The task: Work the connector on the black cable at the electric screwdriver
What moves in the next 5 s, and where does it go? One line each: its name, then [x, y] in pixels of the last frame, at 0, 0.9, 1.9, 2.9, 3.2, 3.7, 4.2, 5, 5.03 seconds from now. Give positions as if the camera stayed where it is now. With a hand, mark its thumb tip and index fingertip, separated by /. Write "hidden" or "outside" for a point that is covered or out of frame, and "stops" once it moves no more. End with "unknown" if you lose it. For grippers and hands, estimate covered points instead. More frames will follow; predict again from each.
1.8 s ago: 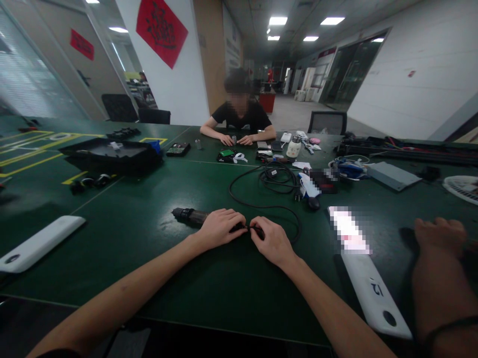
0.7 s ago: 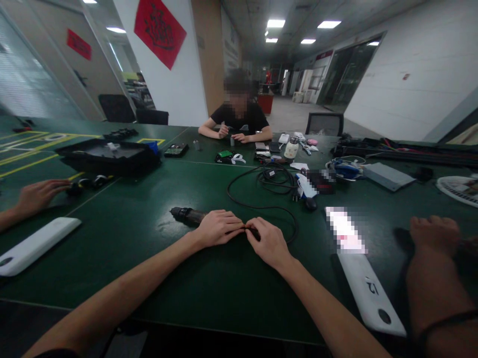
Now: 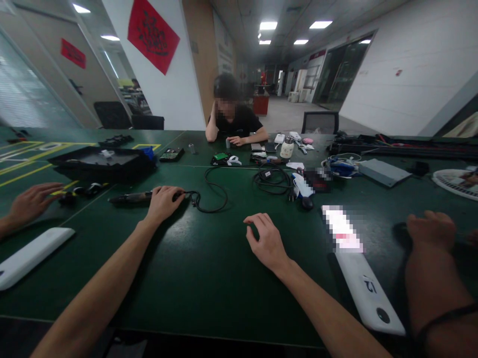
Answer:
black electric screwdriver: [146, 198] [212, 214] [204, 211] [200, 221] stops
black cable with connector: [223, 206] [256, 204] [256, 205] stops
left hand: [186, 194]/[186, 192] [212, 214]/[212, 223] [233, 230]/[239, 219] [239, 234]/[243, 226] [238, 233]/[242, 227] [239, 231]/[242, 226] [240, 231]/[243, 224] [239, 231]/[248, 223] [239, 231]/[248, 223]
right hand: [251, 226]/[244, 223] [254, 234]/[247, 232] [247, 232]/[243, 233] [250, 232]/[248, 231] [249, 232]/[246, 230] [248, 231]/[247, 231] [249, 229]/[246, 228] stops

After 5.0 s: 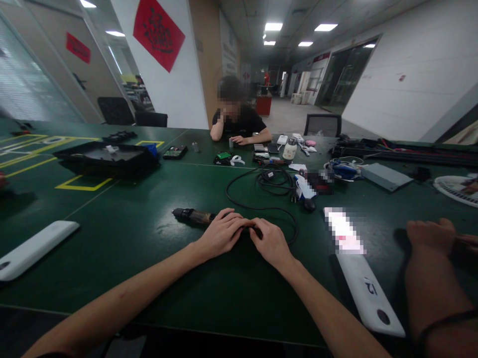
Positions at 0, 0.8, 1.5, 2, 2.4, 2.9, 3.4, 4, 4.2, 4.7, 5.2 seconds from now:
left hand: [242, 230]/[252, 222] [242, 230]/[254, 217] [243, 229]/[254, 215] stops

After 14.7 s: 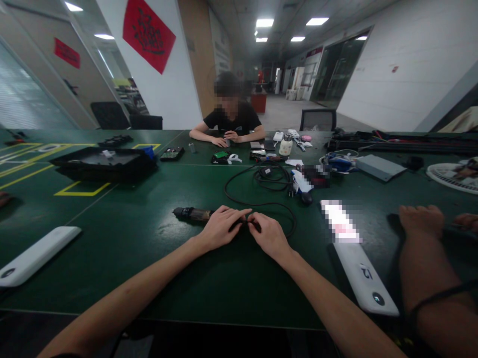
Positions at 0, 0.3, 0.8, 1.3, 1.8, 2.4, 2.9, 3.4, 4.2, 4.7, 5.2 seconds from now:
black electric screwdriver: [205, 216] [205, 216] [205, 216] [206, 217] [206, 216] [206, 217] [206, 215] [206, 216] [205, 216] [163, 198] [152, 196]
black cable with connector: [258, 204] [259, 204] [259, 205] [259, 204] [259, 204] [260, 204] [259, 204] [259, 204] [259, 204] [240, 205] [224, 201]
left hand: [242, 224]/[252, 209] [242, 224]/[252, 208] [243, 224]/[252, 209] [243, 224]/[252, 209] [243, 224]/[252, 209] [243, 224]/[252, 208] [243, 224]/[252, 206] [243, 223]/[252, 206] [245, 225]/[250, 219] [194, 195]/[199, 194] [191, 198]/[189, 194]

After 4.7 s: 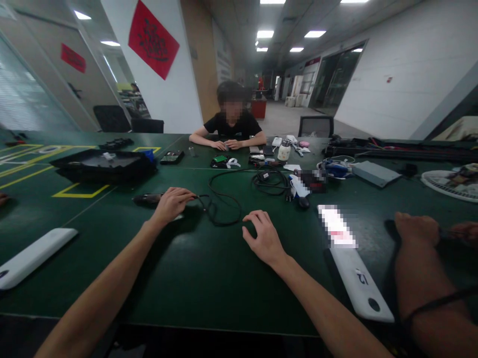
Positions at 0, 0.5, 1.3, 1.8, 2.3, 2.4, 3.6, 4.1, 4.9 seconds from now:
black electric screwdriver: [161, 201] [150, 199] [199, 208] [195, 221] stops
black cable with connector: [238, 209] [222, 205] [253, 204] stops
left hand: [191, 198]/[197, 197] [188, 201]/[187, 197] [221, 223]/[224, 210] [230, 234]/[231, 222] [233, 234]/[238, 226] stops
right hand: [245, 227]/[243, 222] [245, 228]/[241, 224] [246, 230]/[243, 232] [246, 227]/[243, 227] [243, 231]/[241, 229] stops

